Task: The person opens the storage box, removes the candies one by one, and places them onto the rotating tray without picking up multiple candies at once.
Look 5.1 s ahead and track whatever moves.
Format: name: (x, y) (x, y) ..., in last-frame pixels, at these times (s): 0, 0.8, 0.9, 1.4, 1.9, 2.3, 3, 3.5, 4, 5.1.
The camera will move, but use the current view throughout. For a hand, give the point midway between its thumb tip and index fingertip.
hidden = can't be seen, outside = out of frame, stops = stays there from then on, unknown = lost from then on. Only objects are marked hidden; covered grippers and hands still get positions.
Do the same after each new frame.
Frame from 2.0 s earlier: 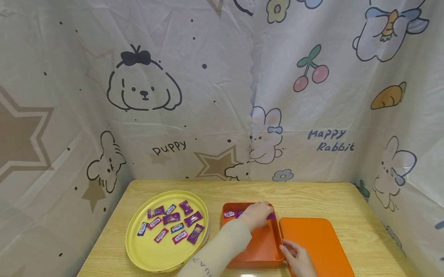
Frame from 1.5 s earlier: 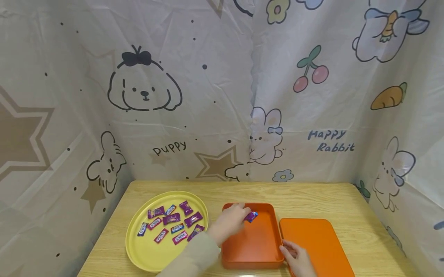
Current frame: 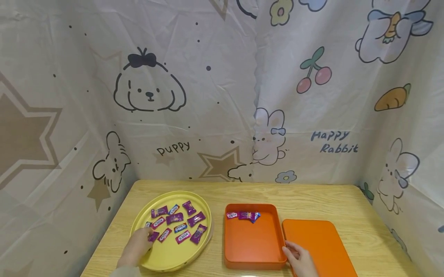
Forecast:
purple wrapped candy: (247, 215) (247, 215) (247, 215) (247, 215) (247, 215) (247, 215) (250, 216) (252, 216) (254, 218) (257, 217)
left hand: (152, 235) (152, 235) (151, 234) (172, 207) (222, 204) (246, 212) (251, 217) stops

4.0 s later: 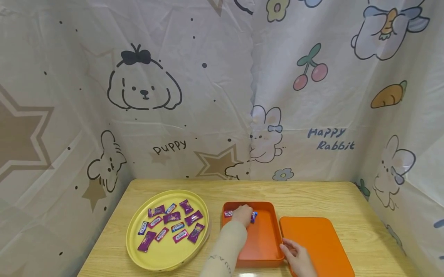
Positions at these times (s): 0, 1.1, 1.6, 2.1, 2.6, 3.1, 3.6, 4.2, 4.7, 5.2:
purple wrapped candy: (251, 216) (254, 216) (247, 215) (207, 224) (179, 243) (177, 252) stops
left hand: (244, 211) (247, 213) (240, 212) (206, 220) (180, 239) (176, 247) (178, 248) (180, 244) (210, 208) (243, 210)

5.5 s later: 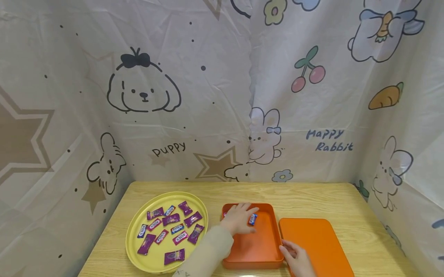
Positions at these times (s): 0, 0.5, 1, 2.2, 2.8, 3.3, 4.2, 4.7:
blue and white wrapped candy: (253, 219) (254, 219) (256, 220) hidden (255, 220) (247, 214) (174, 230) (158, 252)
left hand: (251, 216) (251, 215) (251, 218) (248, 217) (248, 216) (240, 215) (174, 231) (156, 250)

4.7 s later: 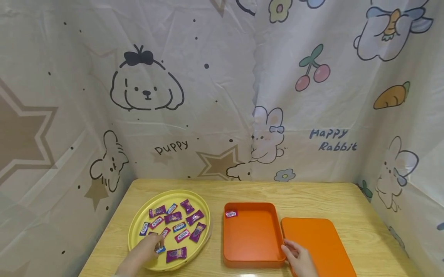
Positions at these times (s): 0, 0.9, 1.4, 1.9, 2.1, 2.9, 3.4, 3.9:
left hand: (158, 248) (156, 252) (163, 235) (196, 208) (214, 209) (238, 213) stops

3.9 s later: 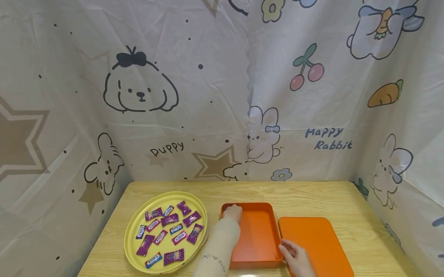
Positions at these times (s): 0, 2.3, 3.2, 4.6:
pink and white wrapped candy: hidden (245, 214) (182, 231) (167, 244)
left hand: (233, 213) (240, 214) (184, 228) (166, 243)

